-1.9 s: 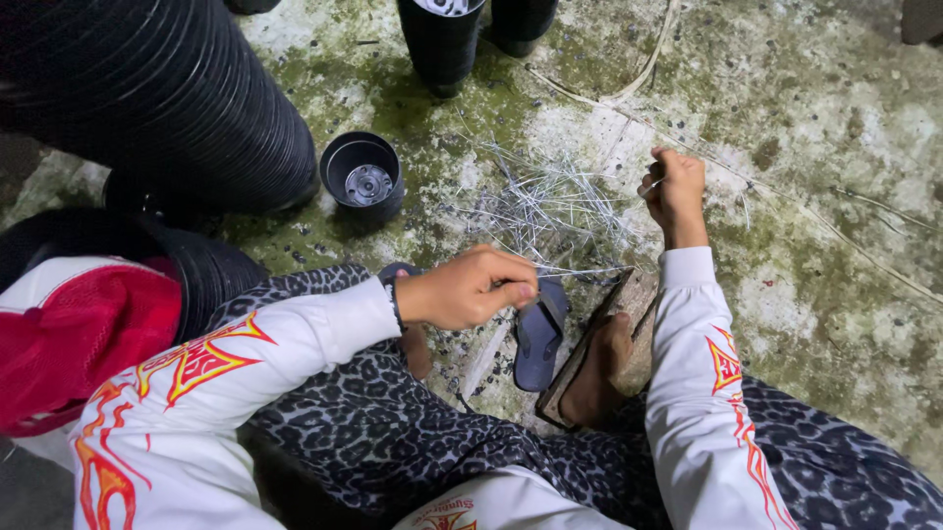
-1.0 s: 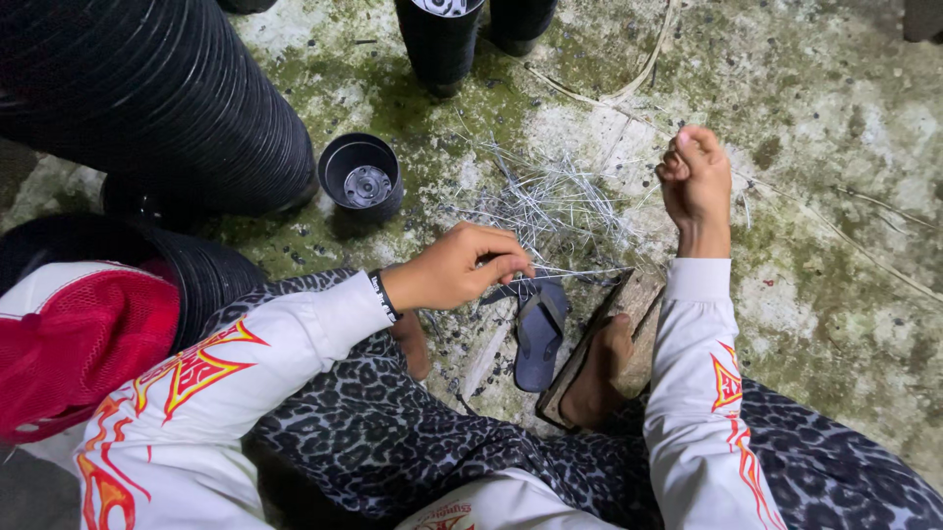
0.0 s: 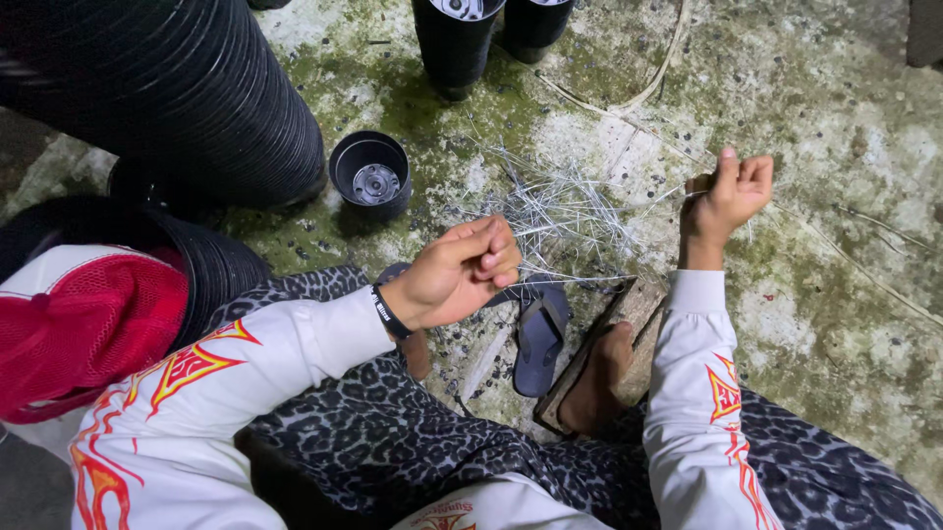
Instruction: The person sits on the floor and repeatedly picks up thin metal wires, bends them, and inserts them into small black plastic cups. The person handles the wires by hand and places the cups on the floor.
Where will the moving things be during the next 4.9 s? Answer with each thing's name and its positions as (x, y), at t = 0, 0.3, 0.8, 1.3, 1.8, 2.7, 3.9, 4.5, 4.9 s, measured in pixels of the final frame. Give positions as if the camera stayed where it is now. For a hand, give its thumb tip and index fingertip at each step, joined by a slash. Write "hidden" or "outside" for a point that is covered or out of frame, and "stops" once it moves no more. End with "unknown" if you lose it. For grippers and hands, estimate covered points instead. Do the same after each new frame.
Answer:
bunch of thin metal wires (pot hanger): (634, 219) (629, 226) (605, 254) (605, 230) (611, 230) (587, 198) (545, 204) stops
left hand: (500, 232)/(490, 250) (515, 309)/(514, 311) (505, 358)/(502, 348) (522, 327)/(507, 316) (526, 344)/(512, 334) (547, 238)/(548, 229) (541, 203)/(545, 189) (536, 204)/(532, 198) (538, 203)/(542, 186)
right hand: (730, 146)/(743, 178) (683, 153)/(699, 173) (671, 155)/(684, 177) (673, 157)/(684, 174) (681, 153)/(695, 172) (595, 150)/(608, 144) (550, 191)/(555, 191) stops

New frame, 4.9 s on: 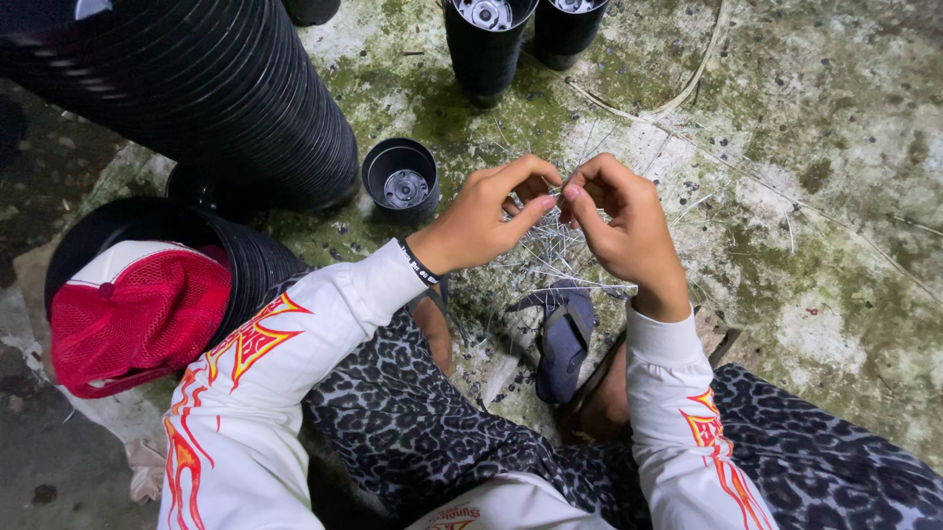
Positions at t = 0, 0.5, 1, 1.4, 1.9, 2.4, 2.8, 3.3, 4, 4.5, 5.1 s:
bunch of thin metal wires (pot hanger): (560, 203) (563, 204) (565, 208) (563, 202) (558, 207) (557, 200) (549, 197) (544, 195) stops
left hand: (550, 202)/(554, 185) (551, 207)/(554, 190) (555, 217)/(550, 205) (553, 207)/(552, 198) (550, 206)/(547, 203) (537, 195)/(534, 190) (548, 189)/(546, 177) (539, 181)/(542, 175) (535, 175)/(544, 160) (534, 171)/(540, 159) (532, 174)/(539, 168)
right hand: (569, 192)/(571, 193) (580, 188)/(580, 190) (577, 185)/(574, 190) (576, 182)/(578, 188) (566, 187)/(570, 191) (576, 193)/(577, 194) (550, 200)/(553, 195) (547, 200)/(552, 187) (544, 204)/(549, 195) (532, 209)/(535, 197) (550, 208)/(548, 206)

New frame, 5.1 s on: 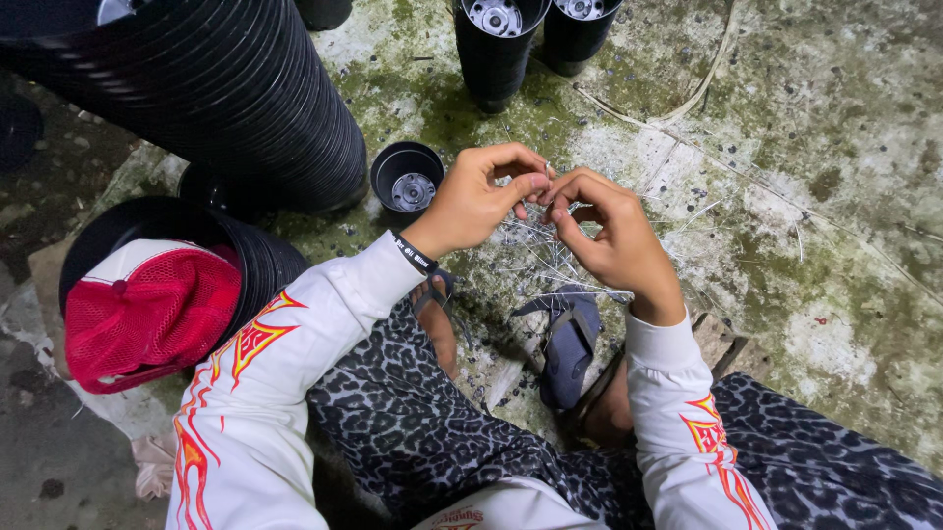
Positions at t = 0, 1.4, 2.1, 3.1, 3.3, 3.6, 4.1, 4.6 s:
bunch of thin metal wires (pot hanger): (545, 199) (552, 198) (548, 195) (556, 201) (560, 203) (561, 194) (528, 162) (524, 156)
left hand: (540, 179)/(548, 174) (542, 191)/(551, 181) (543, 183)/(546, 178) (545, 203)/(546, 194) (547, 213)/(546, 203) (552, 197)/(551, 186) (523, 143)/(525, 139) (514, 136)/(516, 131)
right hand: (558, 213)/(556, 212) (544, 224)/(558, 205) (548, 203)/(552, 200) (562, 189)/(573, 196) (569, 181)/(590, 207) (568, 176)/(587, 198) (530, 202)/(531, 197) (536, 196)/(539, 198)

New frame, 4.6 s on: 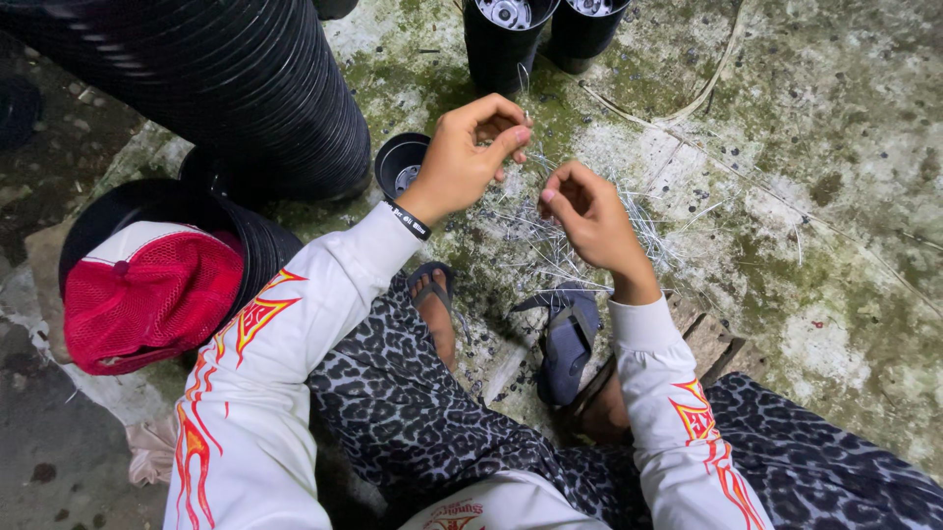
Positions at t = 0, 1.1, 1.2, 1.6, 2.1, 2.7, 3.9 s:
bunch of thin metal wires (pot hanger): (533, 152) (477, 125) (475, 119) (449, 132) (466, 108) (575, 175) (687, 222)
left hand: (525, 130)/(527, 126) (451, 47)/(451, 49) (443, 44)/(444, 47) (414, 29)/(415, 33) (437, 41)/(439, 42) (570, 178)/(563, 164) (533, 211)/(512, 210)
right hand: (544, 192)/(547, 194) (566, 234)/(569, 228) (568, 230)/(568, 218) (546, 229)/(552, 222) (549, 225)/(550, 202) (590, 162)/(581, 162) (759, 143)/(746, 149)

